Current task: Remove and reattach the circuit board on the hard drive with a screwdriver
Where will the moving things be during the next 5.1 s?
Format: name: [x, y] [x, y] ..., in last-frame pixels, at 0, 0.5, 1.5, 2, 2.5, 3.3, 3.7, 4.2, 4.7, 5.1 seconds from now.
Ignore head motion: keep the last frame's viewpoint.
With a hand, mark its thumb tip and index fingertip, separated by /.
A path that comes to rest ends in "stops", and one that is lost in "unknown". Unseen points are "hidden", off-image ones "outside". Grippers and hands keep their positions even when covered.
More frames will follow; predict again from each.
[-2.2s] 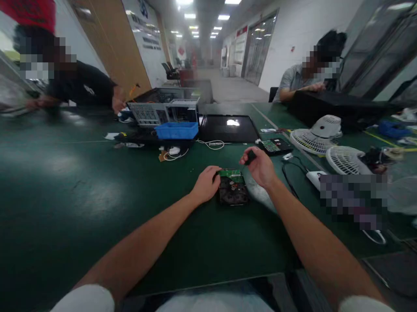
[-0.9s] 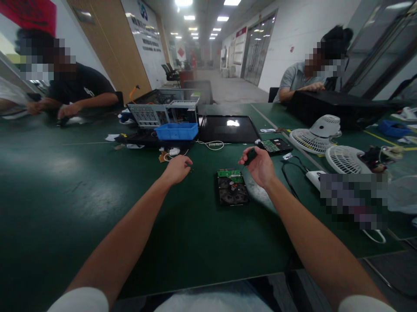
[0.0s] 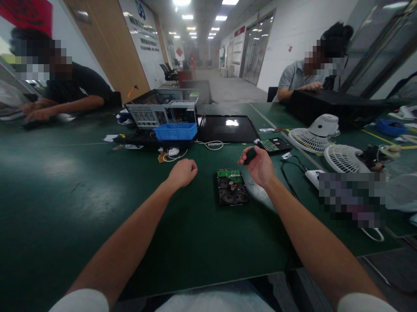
hard drive with green circuit board: [231, 187] [231, 187] [231, 187] [233, 188] [234, 187] [228, 181] [227, 179] [226, 178] [231, 181] [233, 182]
dark-handled screwdriver: [248, 159] [249, 160] [249, 159] [256, 160] [248, 172] [259, 164] [259, 162] [256, 163] [263, 161] [265, 162]
left hand: [195, 169]/[196, 171] [231, 170]/[232, 171] [227, 168]/[225, 165] [233, 171]/[221, 162] [252, 188]/[229, 164] [239, 201]/[235, 170] [240, 192]/[230, 168] [236, 193]/[232, 171] [231, 197]/[237, 175] [230, 199]/[238, 178]
right hand: [256, 145]/[247, 150] [257, 145]/[249, 150] [259, 144]/[251, 150] [265, 140]/[255, 147] [243, 155]/[241, 167] [250, 157]/[258, 154] [249, 157]/[257, 155] [248, 153]/[254, 152] [271, 136]/[264, 148] [271, 137]/[267, 154]

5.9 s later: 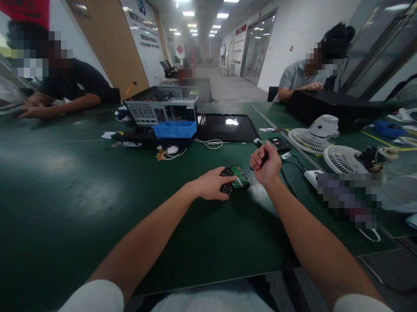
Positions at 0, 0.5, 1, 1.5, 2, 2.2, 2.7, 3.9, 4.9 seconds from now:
dark-handled screwdriver: [263, 162] [251, 162] [251, 162] [252, 163] [251, 162] [250, 162] [254, 162] [246, 163] [249, 165]
right hand: [267, 140]/[263, 156] [253, 144]/[246, 152] [256, 143]/[251, 157] [255, 143]/[252, 160] [253, 143]/[245, 151] [254, 142]/[244, 147] [255, 142]/[252, 158] [250, 146]/[245, 151] [250, 149]/[250, 155]

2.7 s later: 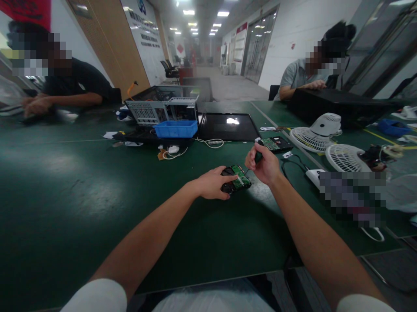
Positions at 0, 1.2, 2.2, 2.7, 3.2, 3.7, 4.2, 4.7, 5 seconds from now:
right hand: [256, 141]/[254, 157] [252, 145]/[246, 150] [252, 148]/[252, 154] [255, 144]/[249, 152] [255, 143]/[243, 155] stops

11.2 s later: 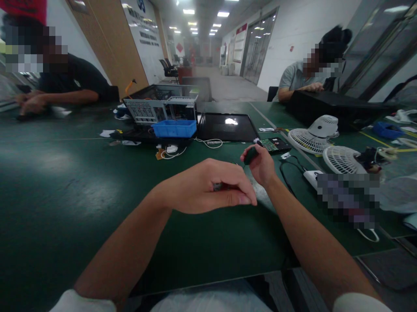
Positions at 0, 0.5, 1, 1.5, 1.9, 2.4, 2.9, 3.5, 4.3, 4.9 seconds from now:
left hand: [250, 203]/[257, 207] [228, 169]/[231, 173] [232, 196]/[237, 174] [229, 194]/[236, 176] stops

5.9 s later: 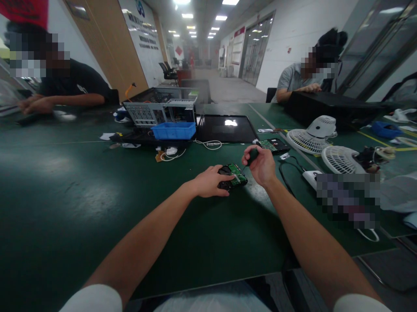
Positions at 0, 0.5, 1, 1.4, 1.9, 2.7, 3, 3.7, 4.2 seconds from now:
right hand: [258, 147]/[250, 152] [253, 150]/[251, 154] [252, 150]/[250, 155] [252, 149]/[251, 157] [262, 141]/[252, 158] [251, 146]/[251, 153] [258, 142]/[252, 157] [249, 146]/[247, 153] [256, 143]/[246, 154]

